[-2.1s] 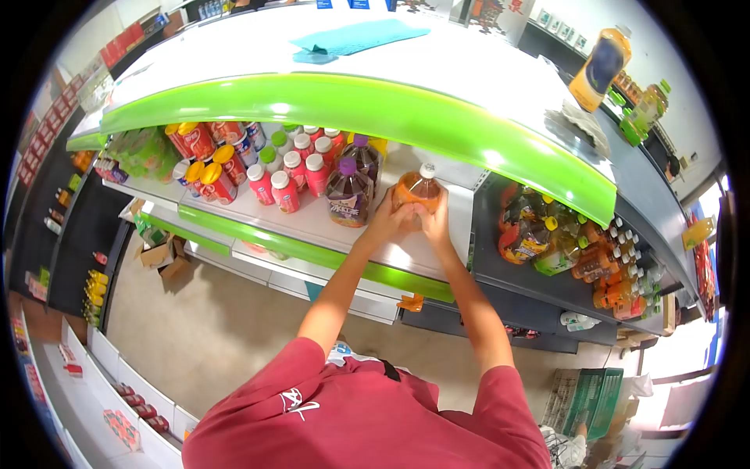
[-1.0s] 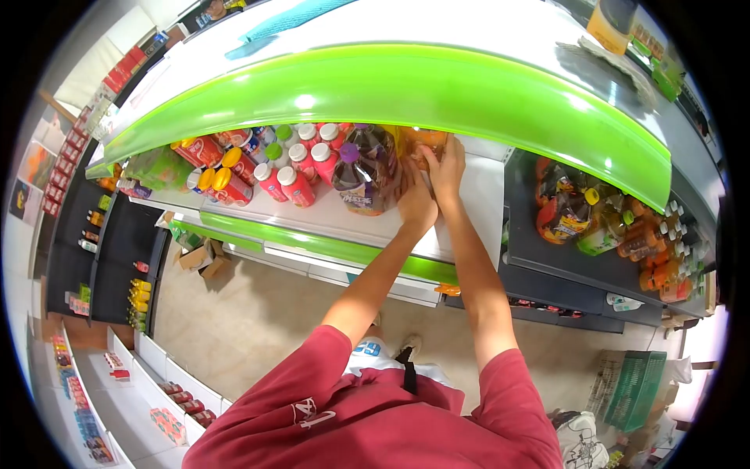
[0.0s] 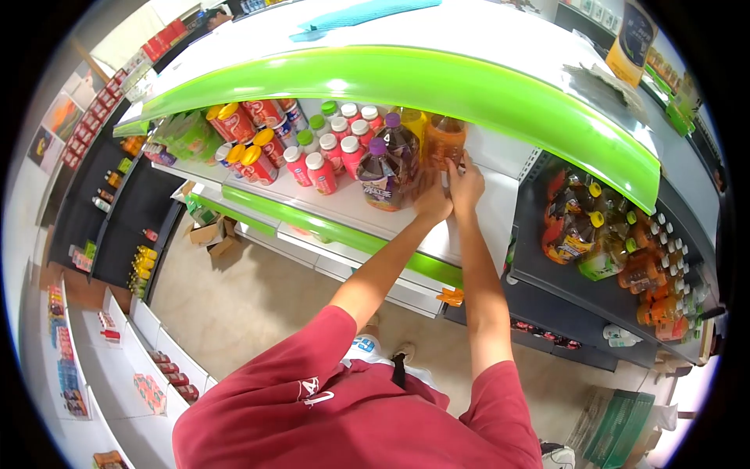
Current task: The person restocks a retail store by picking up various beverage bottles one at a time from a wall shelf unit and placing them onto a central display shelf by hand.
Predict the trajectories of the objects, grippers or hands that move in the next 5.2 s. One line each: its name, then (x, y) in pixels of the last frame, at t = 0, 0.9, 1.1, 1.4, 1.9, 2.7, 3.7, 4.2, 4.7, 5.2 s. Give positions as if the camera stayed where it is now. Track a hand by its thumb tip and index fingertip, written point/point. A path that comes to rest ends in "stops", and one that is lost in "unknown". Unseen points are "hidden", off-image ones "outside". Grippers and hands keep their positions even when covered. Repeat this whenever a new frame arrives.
left hand: (454, 191)/(434, 163) (313, 335)/(318, 333) (284, 383)/(282, 384) (271, 391)/(276, 392) (259, 394)/(262, 397) (184, 347)/(187, 348) (93, 359)/(93, 359) (74, 404)/(77, 416) stops
right hand: (449, 160)/(465, 151) (450, 160)/(450, 154) (351, 236)/(351, 235) (318, 344)/(324, 345) (253, 324)/(257, 323) (221, 297)/(226, 297) (104, 362)/(105, 364) (67, 392)/(64, 392) stops

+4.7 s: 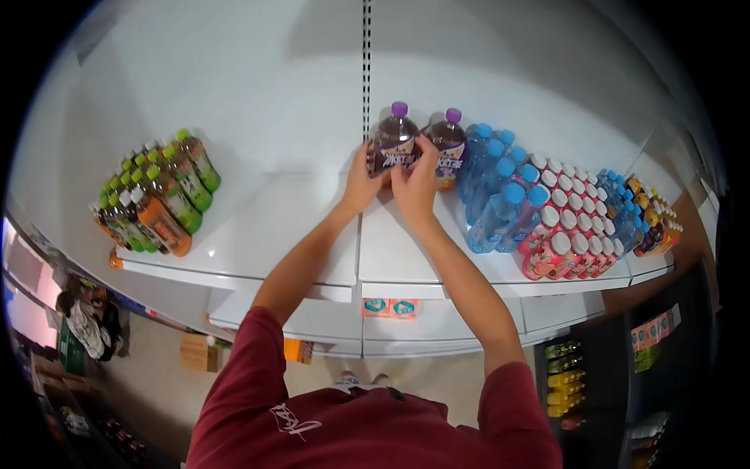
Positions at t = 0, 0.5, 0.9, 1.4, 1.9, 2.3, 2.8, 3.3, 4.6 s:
iced tea bottle with purple cap: (395, 143) (396, 159) (395, 161) (394, 180) (322, 345) outside outside outside hidden
left hand: (393, 169)/(372, 141) (389, 168)/(373, 148) (390, 169)/(373, 146) (390, 183)/(373, 153) (326, 395)/(273, 312) outside/(165, 455) outside unknown
right hand: (399, 166)/(419, 142) (411, 159)/(425, 144) (406, 158)/(417, 145) (416, 156)/(403, 150) (380, 377)/(329, 279) outside/(190, 428) outside/(120, 464) outside/(91, 456) unknown

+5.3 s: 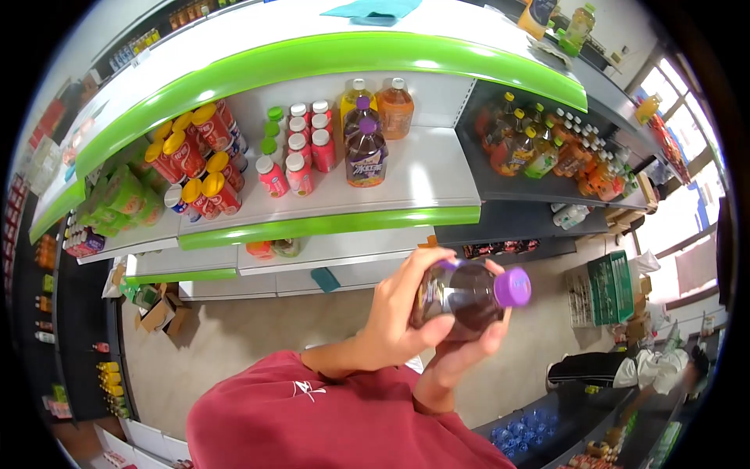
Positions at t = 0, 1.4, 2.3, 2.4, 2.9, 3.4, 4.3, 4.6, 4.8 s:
iced tea bottle with purple cap: (462, 299) (439, 166) (401, 141) (403, 144) hidden hidden hidden (402, 141) (404, 133)
left hand: (455, 320)/(446, 251) (426, 162)/(420, 148) (405, 150)/(383, 144) (405, 152)/(385, 148) (412, 155)/(403, 158) (418, 163)/(412, 155) (413, 166)/(390, 151) (424, 171)/(408, 156) (446, 207)/(438, 191)
right hand: (510, 323)/(491, 265) (453, 153)/(444, 144) (416, 126)/(414, 118) (414, 126)/(412, 119) (412, 142)/(411, 132) (416, 153)/(417, 141) (405, 134)/(412, 117) (408, 128)/(416, 112) (421, 153)/(432, 138)

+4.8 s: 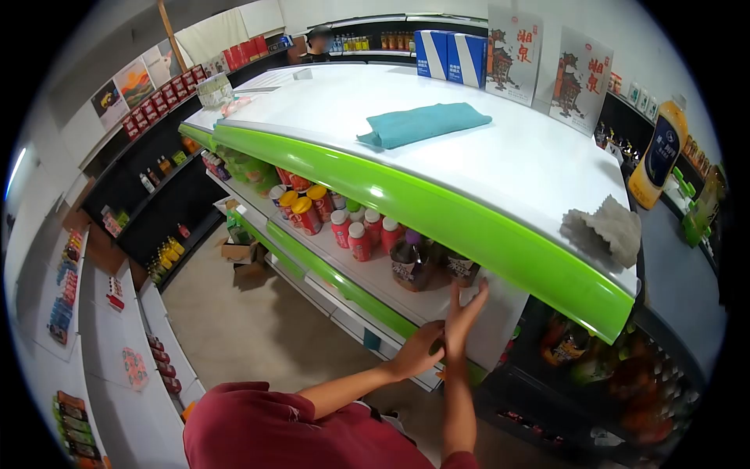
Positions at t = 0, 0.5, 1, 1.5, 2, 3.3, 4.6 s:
left hand: (443, 349)/(447, 331) (300, 396)/(303, 396) (273, 402)/(273, 403) (268, 424)/(271, 427) (245, 409)/(251, 414) (177, 358)/(182, 360) (68, 315)/(67, 313)
right hand: (459, 288)/(482, 280) (409, 422)/(414, 423) (362, 398)/(369, 400) (141, 333)/(142, 333) (61, 254)/(54, 255) (76, 258)/(69, 248) (71, 308)/(73, 313)

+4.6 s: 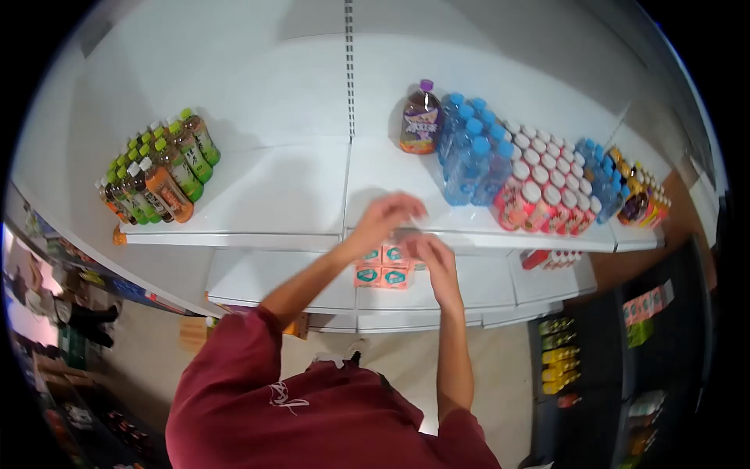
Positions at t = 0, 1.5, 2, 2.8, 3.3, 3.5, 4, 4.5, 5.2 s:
iced tea bottle with purple cap: (420, 121) (392, 128) (360, 160) (444, 312) outside outside hidden hidden (72, 444)
left hand: (408, 215)/(418, 209) (395, 135)/(375, 107) (346, 183)/(319, 117) (422, 328)/(452, 256) outside outside unknown
right hand: (421, 244)/(410, 241) (398, 122)/(421, 102) (351, 173)/(385, 128) (425, 322)/(485, 307) outside outside unknown

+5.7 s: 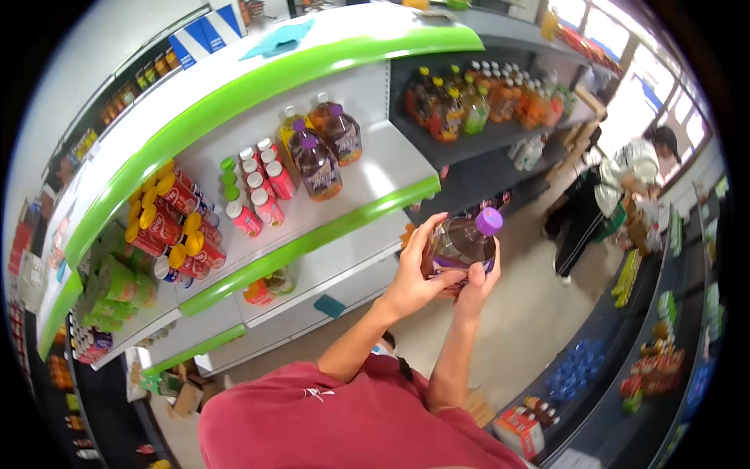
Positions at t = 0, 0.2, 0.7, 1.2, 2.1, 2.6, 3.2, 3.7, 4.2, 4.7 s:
iced tea bottle with purple cap: (461, 247) (438, 182) (375, 151) (364, 151) (364, 159) (360, 158) (350, 149) (352, 155) stops
left hand: (465, 275)/(447, 215) (443, 205)/(417, 156) (385, 160)/(351, 140) (373, 157)/(338, 146) (371, 169)/(358, 174) (367, 175)/(355, 177) (356, 176)/(350, 183) (364, 204)/(358, 199) (380, 376)/(380, 381) (357, 405)/(359, 404)
right hand: (476, 261)/(478, 227) (454, 190)/(452, 168) (380, 150)/(381, 136) (368, 148)/(366, 136) (368, 168)/(370, 143) (359, 171)/(371, 138) (348, 167)/(363, 132) (373, 176)/(384, 143) (422, 293)/(422, 293) (425, 301)/(427, 298)

